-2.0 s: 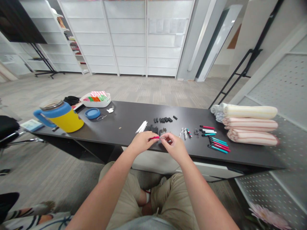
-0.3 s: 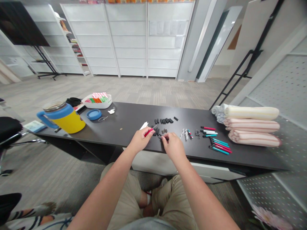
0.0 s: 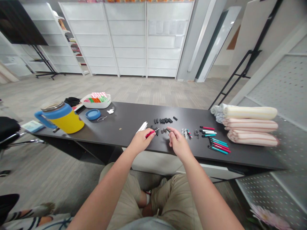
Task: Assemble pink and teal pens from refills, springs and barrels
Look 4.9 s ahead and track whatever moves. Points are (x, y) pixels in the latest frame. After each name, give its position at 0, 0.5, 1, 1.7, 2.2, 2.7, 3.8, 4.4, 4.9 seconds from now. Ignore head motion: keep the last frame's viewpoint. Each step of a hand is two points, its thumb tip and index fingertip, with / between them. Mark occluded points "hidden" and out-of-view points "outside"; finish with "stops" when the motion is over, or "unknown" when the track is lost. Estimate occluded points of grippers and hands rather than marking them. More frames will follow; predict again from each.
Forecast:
pink pen barrel: (150, 134) (153, 136) stops
thin black pen section: (167, 130) (164, 133) (169, 134) (165, 136) (162, 138) hidden hidden hidden hidden
left hand: (155, 133)/(155, 136) (157, 137)/(158, 137) (157, 137)/(159, 138) (158, 139)/(159, 138) (157, 139)/(160, 139) (157, 139)/(160, 139) stops
right hand: (170, 132)/(167, 129) (165, 135)/(163, 135) (169, 135)/(170, 135) (165, 138)/(166, 137) (163, 140)/(162, 139) (162, 138)/(162, 142) stops

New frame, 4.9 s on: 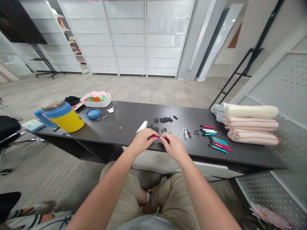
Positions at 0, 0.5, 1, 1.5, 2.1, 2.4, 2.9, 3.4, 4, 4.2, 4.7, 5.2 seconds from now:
pink pen barrel: (154, 136) (154, 136) (154, 137) (151, 135) (145, 132) (146, 129) (153, 134) (153, 135) (149, 130) (147, 129) stops
thin black pen section: hidden (162, 137) (161, 137) (152, 125) (143, 120) (151, 123) (161, 135) (161, 135) (156, 125) (152, 123) stops
silver pen tip: hidden hidden hidden hidden hidden (187, 134) (167, 134) (166, 135) (164, 135) (164, 136) stops
left hand: (157, 138)/(158, 137) (157, 138)/(158, 137) (157, 138)/(159, 137) (152, 130)/(152, 131) (145, 124)/(146, 126) (149, 128)/(150, 128) (157, 136)/(157, 135) (157, 137)/(158, 136) (152, 129)/(152, 131) (149, 127)/(150, 129) stops
right hand: (161, 138)/(160, 141) (161, 138)/(160, 140) (161, 138)/(160, 142) (193, 136)/(195, 134) (197, 137)/(198, 138) (187, 135)/(187, 136) (167, 136)/(167, 135) (167, 138)/(165, 136) (166, 137)/(164, 136) (165, 139)/(163, 137) (167, 130)/(167, 130) (175, 118)/(176, 118)

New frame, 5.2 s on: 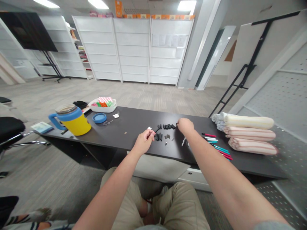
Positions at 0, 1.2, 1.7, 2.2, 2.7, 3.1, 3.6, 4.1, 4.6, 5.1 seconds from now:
pink pen barrel: (150, 135) (153, 139) (154, 139) (154, 138) (152, 139) (152, 139) (156, 138) (157, 137) (158, 139) (157, 141)
thin black pen section: (156, 130) (163, 137) (164, 137) hidden hidden hidden hidden hidden hidden hidden
black rubber pen grip: (177, 124) (169, 136) (168, 137) (167, 135) (164, 136) (163, 136) (167, 137) (167, 137) (166, 140) (165, 142)
left hand: (154, 133)/(154, 136) (160, 139)/(159, 139) (161, 140)/(160, 140) (159, 138)/(159, 139) (158, 138)/(158, 140) (158, 138)/(158, 140) (159, 139)/(158, 133) (157, 137)/(157, 137) (158, 138)/(158, 140) (160, 140)/(160, 142)
right hand: (178, 125)/(179, 125) (171, 137)/(169, 136) (170, 136)/(167, 136) (166, 140)/(168, 128) (161, 143)/(164, 130) (162, 144)/(163, 130) (170, 137)/(169, 136) (170, 137)/(168, 137) (165, 141)/(165, 139) (163, 143)/(163, 142)

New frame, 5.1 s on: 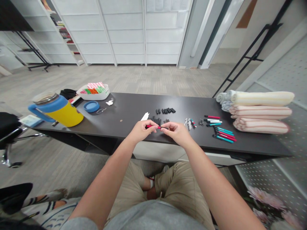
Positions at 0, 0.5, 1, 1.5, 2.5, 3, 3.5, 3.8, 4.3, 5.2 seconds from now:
silver pen tip: (165, 130) (165, 130) hidden hidden (169, 124) (169, 126) (168, 126) (168, 127) (169, 126) hidden
left hand: (157, 127)/(157, 128) (155, 124)/(155, 124) (156, 125)/(156, 126) (156, 124)/(155, 125) (156, 124)/(156, 125) (156, 125)/(156, 125) (157, 125)/(157, 125) (157, 127)/(157, 126) (155, 124)/(155, 122) (154, 122)/(151, 119)
right hand: (161, 129)/(161, 128) (165, 126)/(165, 124) (163, 128)/(162, 126) (163, 126)/(163, 123) (170, 126)/(169, 125) (169, 128)/(168, 126) (169, 126)/(167, 132) (169, 125)/(170, 135) (170, 125)/(171, 134) (170, 124)/(170, 132)

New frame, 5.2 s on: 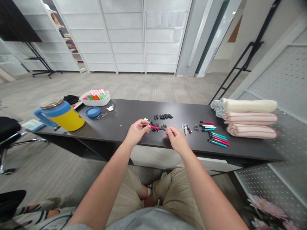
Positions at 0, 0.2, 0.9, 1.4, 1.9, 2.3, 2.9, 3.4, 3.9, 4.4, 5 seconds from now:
pink pen barrel: (153, 127) (151, 126) (146, 126) (149, 127) (149, 126) (130, 117) (137, 120) (134, 118) (150, 129) (147, 128) (151, 126)
silver pen tip: hidden hidden (154, 137) hidden hidden hidden (148, 130) (142, 113) (151, 124) (160, 135) (151, 135)
black rubber pen grip: (162, 129) (159, 130) (151, 133) (156, 133) (156, 132) (151, 130) (144, 126) (139, 115) (159, 134) (155, 132) (158, 131)
left hand: (151, 127)/(149, 124) (149, 125)/(147, 120) (144, 121)/(141, 117) (148, 123)/(144, 120) (147, 124)/(147, 122) (126, 116)/(127, 117) (134, 115)/(132, 113) (133, 119)/(134, 118) (146, 126)/(139, 122) (143, 125)/(136, 124) (149, 123)/(146, 121)
right hand: (167, 129)/(167, 136) (164, 131)/(163, 136) (158, 136)/(158, 137) (158, 137)/(159, 140) (159, 136)/(159, 139) (159, 136)/(159, 138) (160, 135)/(160, 138) (160, 136)/(160, 139) (159, 137)/(160, 140) (157, 140)/(158, 138) (161, 135)/(160, 138)

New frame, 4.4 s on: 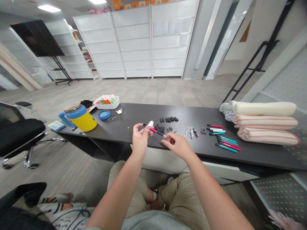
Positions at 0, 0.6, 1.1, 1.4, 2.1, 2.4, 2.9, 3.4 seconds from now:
pink pen barrel: (153, 130) (156, 128) (156, 128) (142, 120) (125, 121) (126, 124) stops
silver pen tip: (165, 136) (156, 136) (148, 136) (144, 136) (130, 133) (125, 131) stops
black rubber pen grip: (160, 134) (163, 133) (163, 134) (143, 131) (130, 129) (125, 129) stops
left hand: (149, 126)/(142, 125) (154, 125)/(152, 123) (157, 128)/(157, 127) (144, 121)/(144, 121) (128, 122)/(123, 121) (144, 125)/(143, 127) (146, 126)/(145, 128) (146, 126)/(145, 129)
right hand: (162, 142)/(164, 140) (167, 137)/(165, 140) (167, 136)/(163, 140) (165, 138)/(163, 140) (165, 138)/(164, 142) (165, 138)/(165, 142) (205, 138)/(203, 137) (228, 148)/(228, 147)

